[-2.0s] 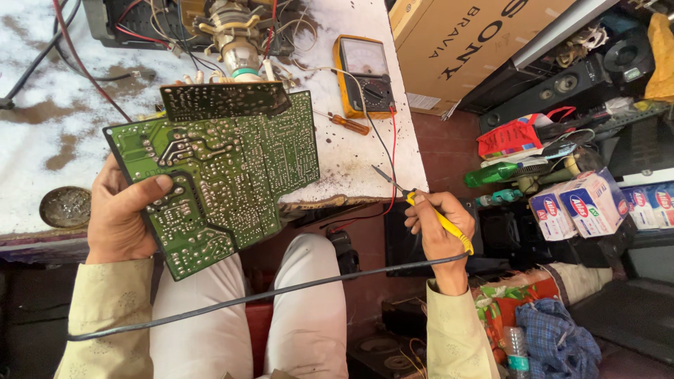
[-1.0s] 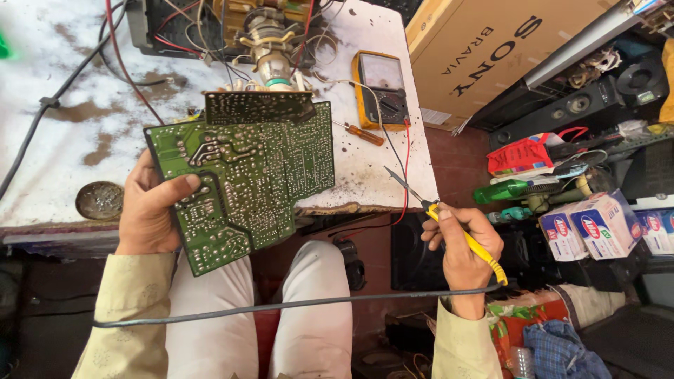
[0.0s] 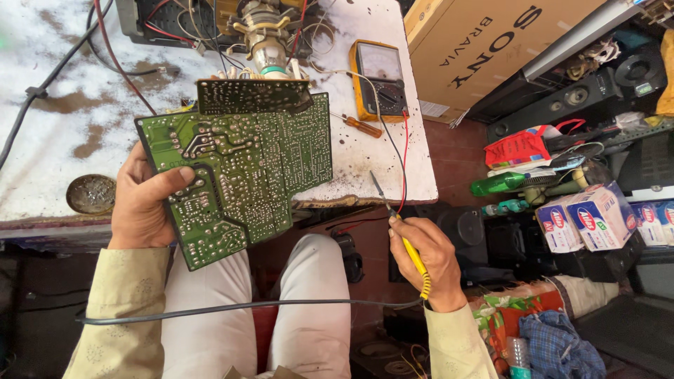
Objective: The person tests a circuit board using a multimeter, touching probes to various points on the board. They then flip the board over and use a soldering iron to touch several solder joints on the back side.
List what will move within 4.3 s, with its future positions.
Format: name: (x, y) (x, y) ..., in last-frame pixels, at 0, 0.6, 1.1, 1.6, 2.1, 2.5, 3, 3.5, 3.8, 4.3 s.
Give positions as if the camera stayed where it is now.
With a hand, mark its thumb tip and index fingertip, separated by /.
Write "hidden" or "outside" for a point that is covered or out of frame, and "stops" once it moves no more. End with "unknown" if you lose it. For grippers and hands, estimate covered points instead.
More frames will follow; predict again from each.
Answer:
yellow-handled soldering iron: (401, 231) (416, 227) (412, 220) (412, 220) (414, 221) (414, 221) (402, 228) (402, 229) (420, 222) (414, 219)
right hand: (392, 232)/(393, 220) (426, 227)/(418, 225) (423, 219)/(415, 219) (422, 218)/(415, 220) (428, 218)/(420, 217) (427, 217)/(419, 219) (417, 224)/(405, 222) (418, 222)/(408, 216) (432, 219)/(424, 220) (423, 216)/(416, 215)

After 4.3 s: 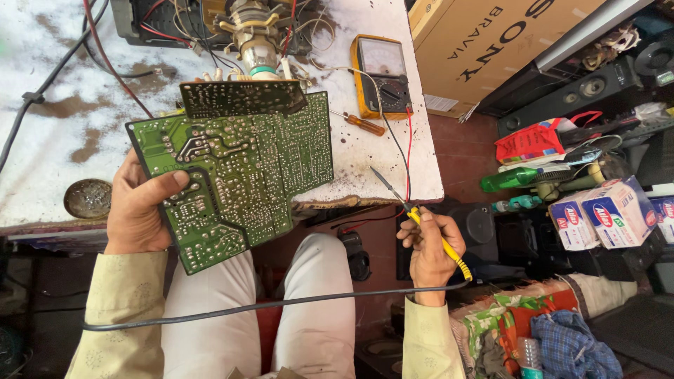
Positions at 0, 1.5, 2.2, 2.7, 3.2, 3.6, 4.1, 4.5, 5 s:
yellow-handled soldering iron: (418, 219) (420, 217) (407, 220) (319, 191) (307, 195) (305, 196) (304, 197) (302, 199) (447, 218)
large green circuit board: (232, 176) (232, 177) (246, 175) (253, 168) (252, 168) (251, 168) (252, 168) (252, 169) (232, 178)
left hand: (183, 178)/(180, 137) (184, 179)/(180, 139) (189, 174)/(179, 133) (194, 168)/(184, 124) (195, 170)/(185, 126) (195, 170)/(185, 124) (195, 170)/(185, 125) (194, 170)/(184, 125) (185, 178)/(177, 139)
right hand: (427, 216)/(420, 215) (435, 214)/(427, 213) (423, 217)/(411, 217) (337, 185)/(323, 184) (322, 188)/(311, 186) (320, 189)/(310, 187) (320, 192)/(312, 190) (319, 194)/(311, 192) (458, 213)/(450, 212)

